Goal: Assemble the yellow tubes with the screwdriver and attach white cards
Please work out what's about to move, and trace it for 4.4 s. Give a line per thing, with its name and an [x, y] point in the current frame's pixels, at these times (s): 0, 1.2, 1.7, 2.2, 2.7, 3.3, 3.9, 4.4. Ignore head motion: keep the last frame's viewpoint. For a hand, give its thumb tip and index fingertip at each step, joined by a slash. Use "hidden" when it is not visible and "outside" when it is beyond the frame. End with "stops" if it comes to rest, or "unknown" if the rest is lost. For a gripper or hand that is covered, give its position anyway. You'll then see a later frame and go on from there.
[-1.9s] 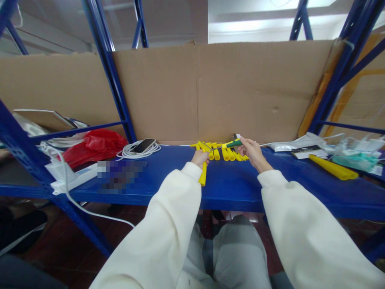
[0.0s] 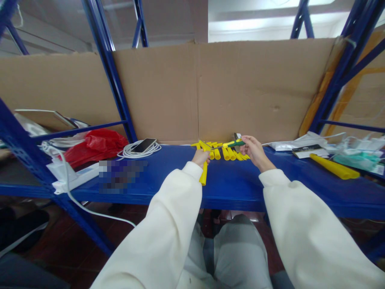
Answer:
right hand: [239, 136]/[241, 139] [240, 136]/[239, 139] [239, 135]/[242, 140] [240, 136]/[241, 140] [238, 135]/[240, 140] [239, 135]/[243, 142] [237, 136]/[245, 146] [237, 138]/[244, 146]

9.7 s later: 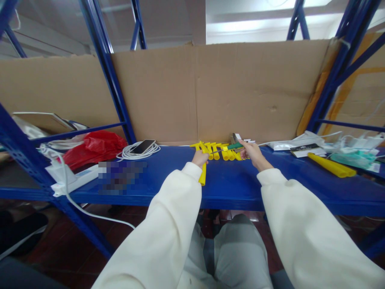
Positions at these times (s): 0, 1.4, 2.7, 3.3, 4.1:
yellow T-shaped plastic tube handle: [204, 167] [202, 164] [215, 159] [215, 159] [220, 158]
green and yellow screwdriver: [232, 147] [225, 161] stops
left hand: [209, 156]/[211, 153] [207, 155]/[207, 144] [214, 161]/[222, 153] [214, 161]/[221, 154] [217, 161]/[224, 155]
right hand: [238, 140]/[239, 148] [232, 156]/[237, 162] [253, 156]/[249, 155] [250, 158]/[250, 154] [225, 155]/[226, 157]

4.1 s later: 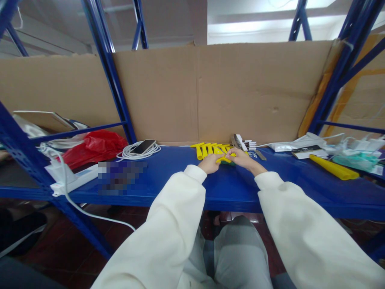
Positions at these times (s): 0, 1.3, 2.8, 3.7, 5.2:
yellow T-shaped plastic tube handle: [221, 159] [220, 158] [213, 157] [215, 164] [215, 165]
left hand: [218, 162]/[225, 155] [218, 162]/[223, 154] [218, 154]/[220, 140] [224, 157]/[221, 144] [225, 159]/[223, 145]
right hand: [226, 156]/[227, 158] [225, 155]/[227, 153] [246, 146]/[245, 147] [258, 158]/[258, 155] [251, 156]/[249, 157]

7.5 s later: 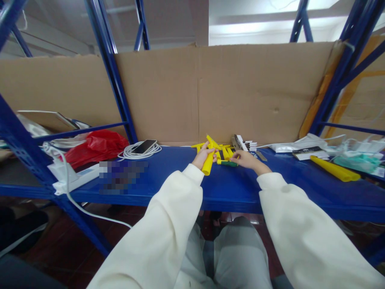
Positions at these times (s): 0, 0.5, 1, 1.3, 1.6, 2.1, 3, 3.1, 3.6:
green and yellow screwdriver: [225, 163] [228, 157] [239, 145] stops
left hand: [215, 150]/[211, 139] [217, 153]/[213, 144] [216, 155]/[212, 146] [218, 154]/[214, 146] [218, 155]/[215, 146] stops
right hand: [229, 159]/[232, 159] [228, 152]/[234, 154] [245, 134]/[249, 143] [247, 132]/[248, 142] [245, 133]/[248, 142] [245, 133]/[248, 142] [250, 130]/[248, 142] stops

